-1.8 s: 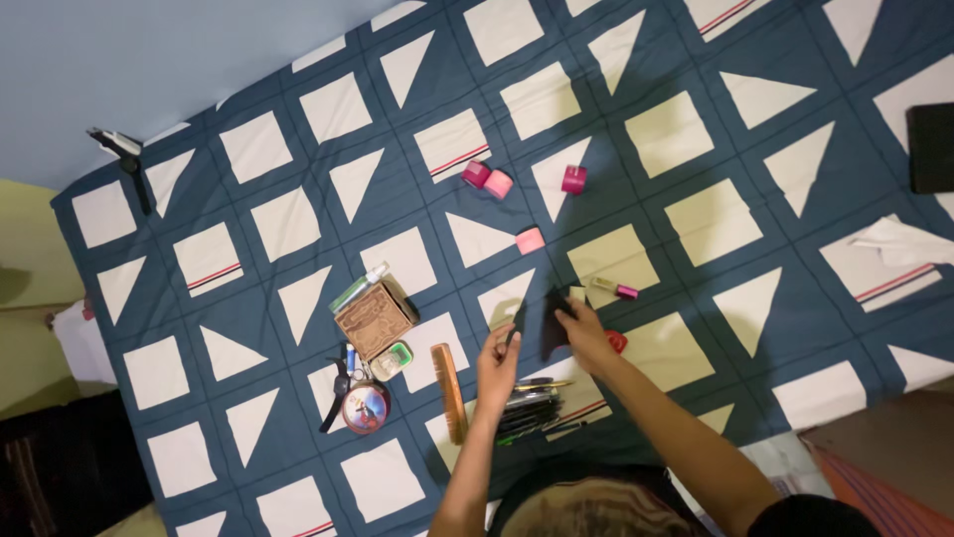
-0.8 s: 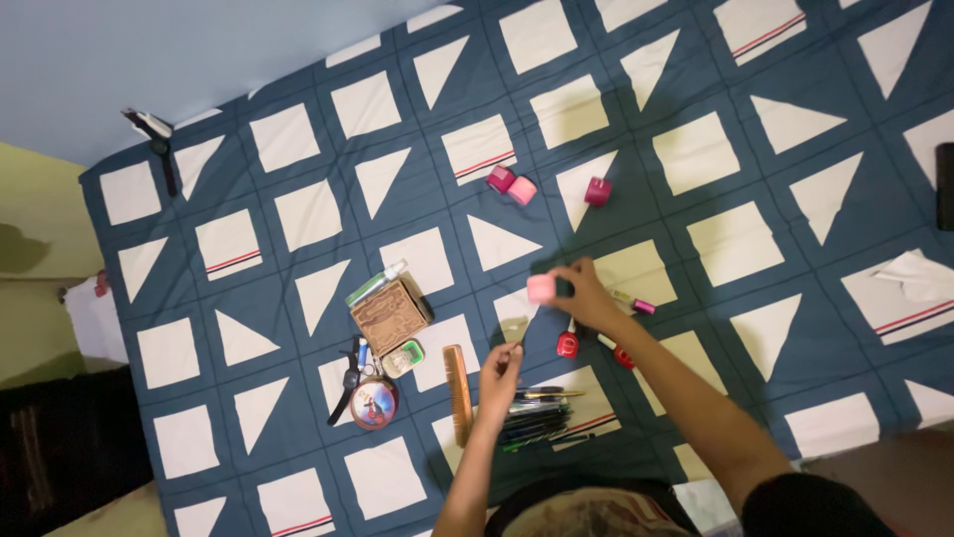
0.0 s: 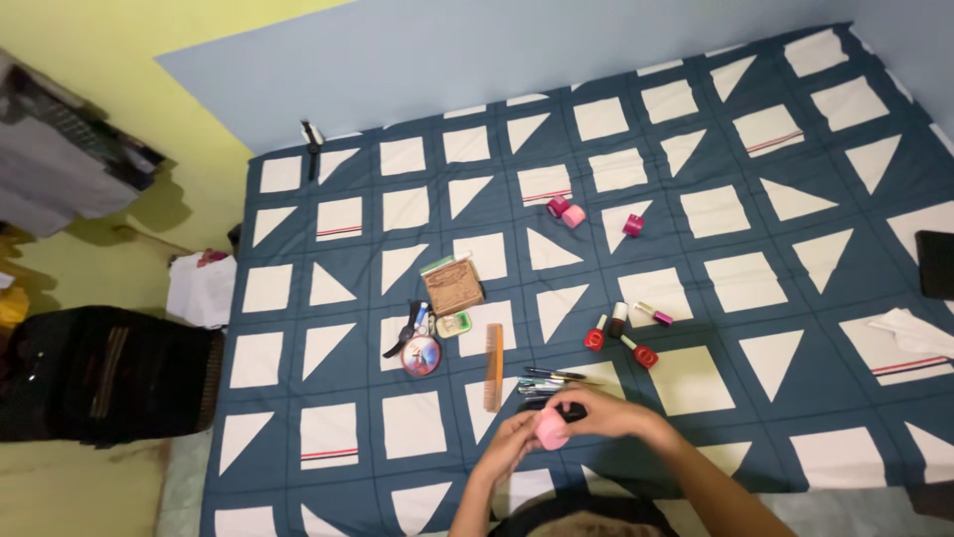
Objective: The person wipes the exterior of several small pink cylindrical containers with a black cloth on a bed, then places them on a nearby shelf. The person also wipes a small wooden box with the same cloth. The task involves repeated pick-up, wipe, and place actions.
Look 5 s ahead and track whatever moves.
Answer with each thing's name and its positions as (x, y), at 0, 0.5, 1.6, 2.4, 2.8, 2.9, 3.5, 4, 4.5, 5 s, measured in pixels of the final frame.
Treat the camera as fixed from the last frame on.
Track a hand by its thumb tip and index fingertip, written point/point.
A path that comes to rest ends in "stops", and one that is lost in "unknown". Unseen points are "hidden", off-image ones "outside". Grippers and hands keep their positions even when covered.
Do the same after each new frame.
black cloth: (572, 410) (589, 441) (534, 441) (461, 483) (460, 498) (462, 491) (457, 497) (459, 497) (481, 482) (488, 485)
light pink jar: (550, 428) (514, 457) (473, 461) (482, 474) (479, 485) (479, 489) (480, 495) (483, 494) (498, 486) (502, 479)
left hand: (536, 415)/(551, 415) (496, 460)/(511, 447) (441, 465)/(468, 459) (461, 474)/(480, 470) (448, 479)/(475, 469) (449, 478)/(480, 475) (452, 489)/(478, 486) (458, 492)/(481, 484) (480, 505)/(474, 471) (484, 501)/(486, 470)
right hand: (562, 438)/(547, 410) (578, 421)/(605, 376) (544, 438)/(544, 435) (477, 527)/(464, 486) outside/(464, 504) (487, 536)/(468, 495) outside/(464, 500) outside/(465, 499) (503, 521)/(485, 480) (508, 519)/(487, 483)

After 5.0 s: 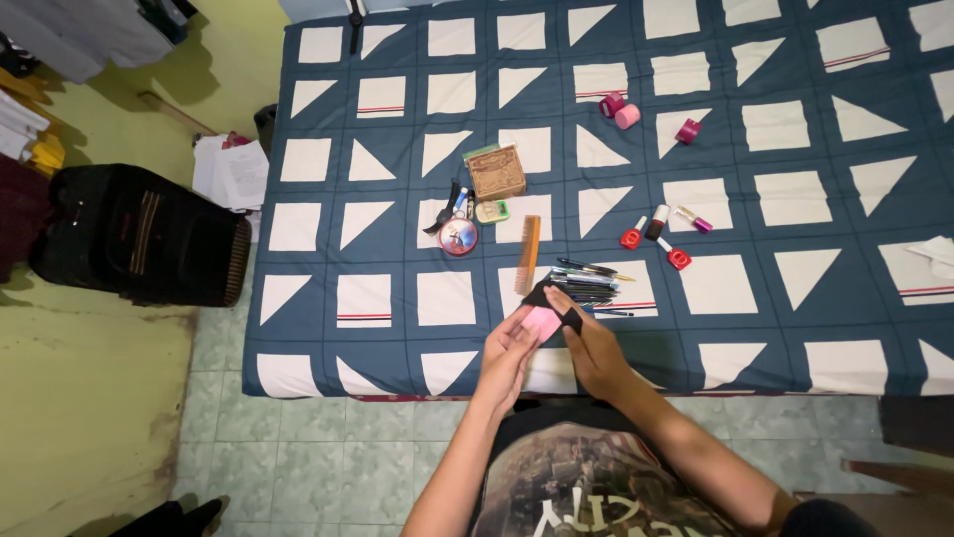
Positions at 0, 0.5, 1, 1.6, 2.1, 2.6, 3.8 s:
black cloth: (549, 298) (550, 304) (546, 309) (587, 313) (565, 313) (555, 303) (584, 311)
light pink jar: (541, 322) (537, 319) (530, 319) (534, 319) (539, 314) (541, 321) (571, 324)
left hand: (532, 327)/(532, 307) (532, 324)/(538, 298) (532, 317)/(547, 301) (524, 313)/(531, 299) (548, 337)/(523, 289) (553, 338)/(541, 300) (568, 345)/(566, 311)
right hand: (565, 328)/(549, 296) (565, 339)/(553, 304) (565, 343)/(551, 308) (606, 340)/(600, 335) (576, 330)/(562, 306) (571, 349)/(554, 319) (591, 329)/(581, 312)

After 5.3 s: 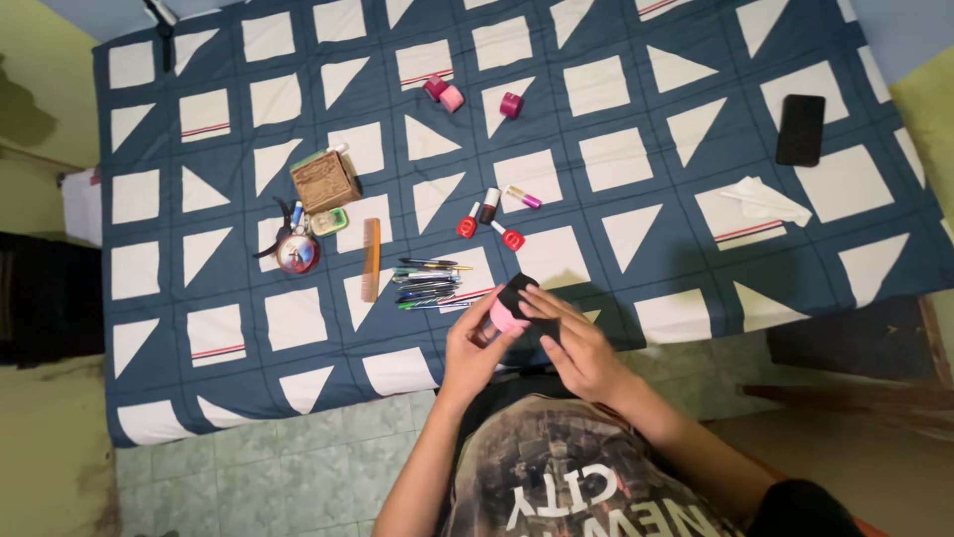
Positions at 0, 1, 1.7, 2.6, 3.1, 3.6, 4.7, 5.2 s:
black cloth: (526, 303) (501, 304) (514, 290) (534, 293) (529, 291) (529, 291) hidden hidden
light pink jar: (505, 315) (504, 333) (485, 314) (497, 331) (476, 338) (410, 391) outside outside
left hand: (518, 334)/(504, 290) (514, 357)/(486, 307) (502, 336)/(470, 305) (510, 347)/(487, 316) (488, 355)/(458, 329) (422, 412)/(384, 392) outside outside
right hand: (543, 335)/(524, 305) (521, 342)/(500, 314) (525, 287)/(516, 277) (537, 318)/(530, 293) (503, 338)/(489, 312) (427, 400)/(407, 370) outside outside

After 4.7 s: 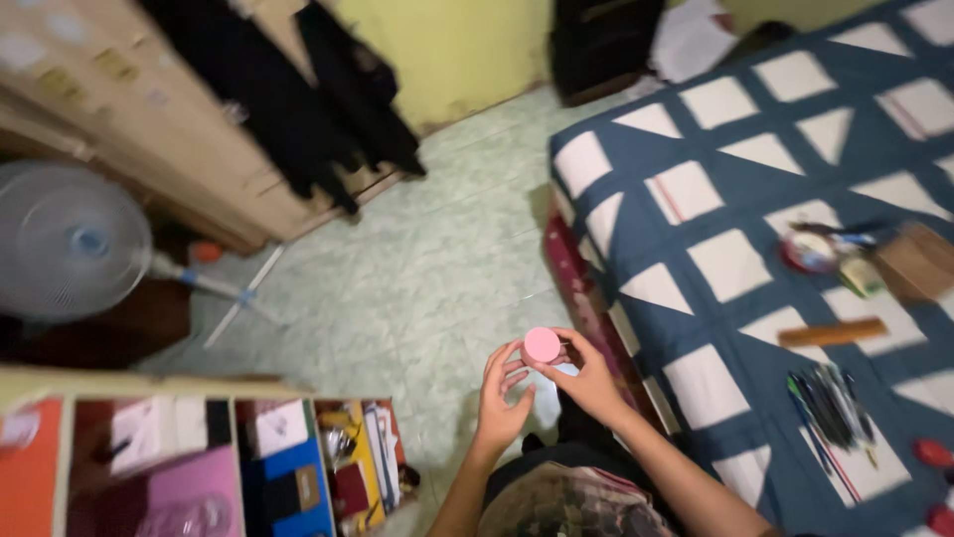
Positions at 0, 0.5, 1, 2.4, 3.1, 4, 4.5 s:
light pink jar: (541, 348) (467, 373) (415, 418) outside outside outside outside
left hand: (533, 386)/(516, 343) (468, 427)/(443, 385) (432, 497)/(388, 462) outside unknown
right hand: (539, 366)/(546, 332) (469, 397)/(464, 361) (420, 455)/(400, 420) outside unknown

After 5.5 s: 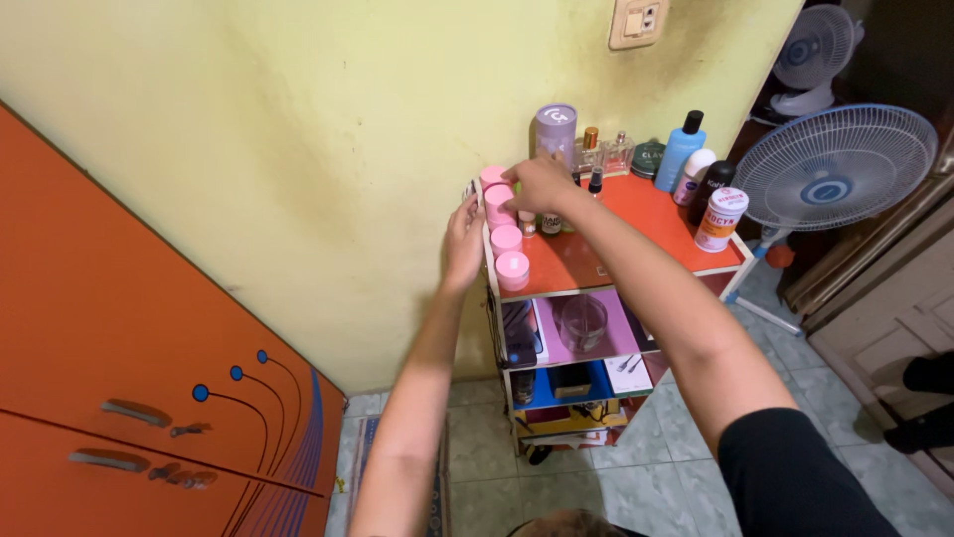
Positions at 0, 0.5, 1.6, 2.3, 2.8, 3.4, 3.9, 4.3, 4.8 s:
light pink jar: (499, 201) (494, 186) (534, 178) (534, 178) hidden hidden hidden hidden hidden
left hand: (480, 207)/(474, 195) (479, 192)/(480, 182) (510, 231)/(509, 210) (643, 365)/(651, 356) (755, 452)/(762, 445) outside outside outside outside
right hand: (504, 212)/(506, 181) (501, 196)/(503, 172) (622, 201)/(625, 199) (805, 464)/(798, 455) outside outside outside outside outside

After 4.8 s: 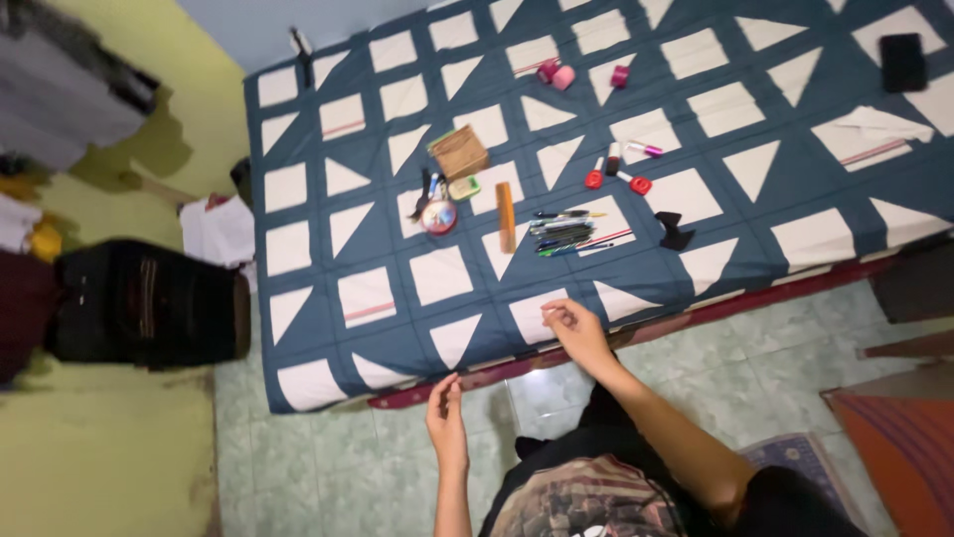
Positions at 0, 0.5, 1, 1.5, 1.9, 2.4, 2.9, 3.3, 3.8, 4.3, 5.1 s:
black cloth: (672, 230) (672, 230) (666, 247) (653, 248) (611, 254) (554, 208) (532, 155) stops
light pink jar: (562, 78) (562, 78) (562, 78) (562, 78) (562, 78) (562, 78) (562, 78) (535, 75) (534, 114) (546, 123) (546, 123)
magenta jar: (547, 70) (547, 70) (547, 70) (547, 70) (547, 70) (547, 70) (547, 70) (547, 70) (526, 96) (530, 113) (530, 113)
magenta jar: (620, 76) (620, 76) (620, 76) (620, 76) (620, 76) (620, 76) (620, 76) (620, 76) (620, 76) (620, 76) (574, 124)
left hand: (454, 385)/(456, 376) (519, 325)/(521, 319) (568, 281)/(567, 278) (591, 264)/(590, 262) (601, 261)/(602, 266) (546, 209)/(544, 215) (528, 156)/(526, 166) (525, 153)/(524, 160) (524, 153)/(523, 158) (528, 151)/(526, 156) (526, 154)/(528, 164)
right hand: (546, 316)/(543, 310) (620, 269)/(621, 261) (651, 258)/(658, 250) (656, 255)/(653, 252) (619, 258)/(613, 237) (563, 210)/(559, 193) (545, 123)/(550, 113) (521, 79)/(534, 55) (526, 102)/(533, 103) (548, 119)/(550, 116) (565, 126)/(574, 109)

